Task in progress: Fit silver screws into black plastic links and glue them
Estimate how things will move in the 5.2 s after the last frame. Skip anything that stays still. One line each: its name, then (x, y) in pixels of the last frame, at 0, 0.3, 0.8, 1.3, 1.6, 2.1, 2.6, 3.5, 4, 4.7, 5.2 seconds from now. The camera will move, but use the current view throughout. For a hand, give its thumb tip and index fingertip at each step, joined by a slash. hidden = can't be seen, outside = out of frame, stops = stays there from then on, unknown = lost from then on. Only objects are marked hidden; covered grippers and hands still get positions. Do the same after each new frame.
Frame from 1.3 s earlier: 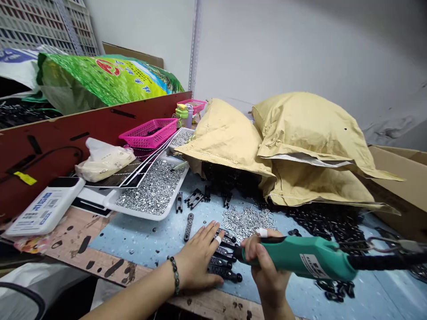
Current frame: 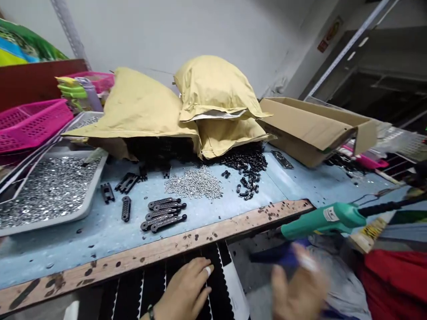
bunch of black plastic links: (164, 214) (164, 214) (164, 214) (164, 214) (164, 214) (162, 213) (163, 214) (159, 215) (157, 215) (158, 215) (153, 212)
black adhesive pad strips: (218, 280) (218, 280) (223, 270) (189, 267) (158, 261) (146, 255) (148, 246) (129, 251) (129, 250) (131, 248) (133, 245)
left hand: (204, 283)/(214, 263) (206, 285)/(217, 259) (204, 290)/(218, 260) (189, 248)/(214, 268) (169, 263)/(174, 247) (135, 264)/(158, 233) (144, 251)/(159, 227) (130, 248)/(146, 227) (128, 252)/(145, 228) (130, 250)/(148, 225) (130, 232)/(143, 210)

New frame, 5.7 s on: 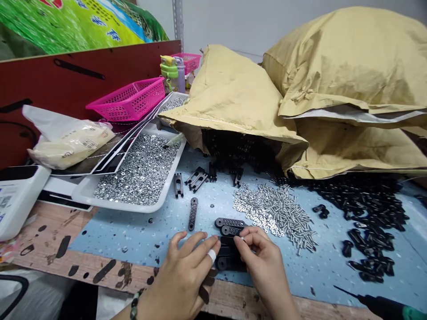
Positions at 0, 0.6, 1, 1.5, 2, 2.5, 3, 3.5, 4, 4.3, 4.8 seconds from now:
bunch of black plastic links: (231, 243) (229, 242) (233, 245) (230, 250) (237, 250) stops
black adhesive pad strips: (207, 285) (207, 285) (212, 281) (208, 258) (215, 280) (215, 283) (219, 279) (212, 274) (204, 269) (206, 269) hidden
left hand: (202, 268)/(223, 247) (207, 263)/(223, 245) (203, 266)/(226, 243) (210, 263)/(237, 228) (212, 266)/(232, 242) (209, 268)/(231, 243) (215, 266)/(235, 240) (209, 262)/(240, 236) (201, 255)/(222, 231) (201, 256)/(222, 232) (218, 256)/(229, 224)
right hand: (237, 235)/(240, 253) (236, 234)/(239, 252) (237, 237)/(247, 245) (226, 258)/(216, 233) (244, 230)/(241, 233) (239, 230)/(237, 234) (240, 231)/(237, 234) (237, 248)/(232, 230) (238, 218)/(246, 234) (235, 216)/(244, 234) (246, 224)/(250, 215)

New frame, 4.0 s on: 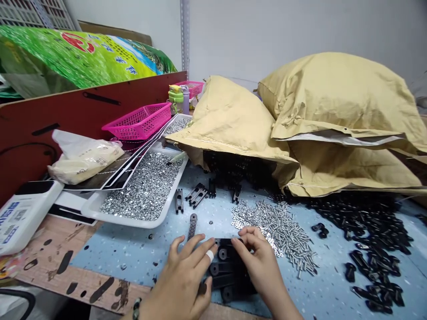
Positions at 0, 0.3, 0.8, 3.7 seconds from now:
left hand: (200, 274)/(220, 249) (200, 275)/(220, 250) (216, 276)/(228, 242) (231, 298)/(230, 237)
right hand: (236, 235)/(244, 253) (234, 233)/(242, 253) (244, 242)/(249, 232) (232, 276)/(237, 255)

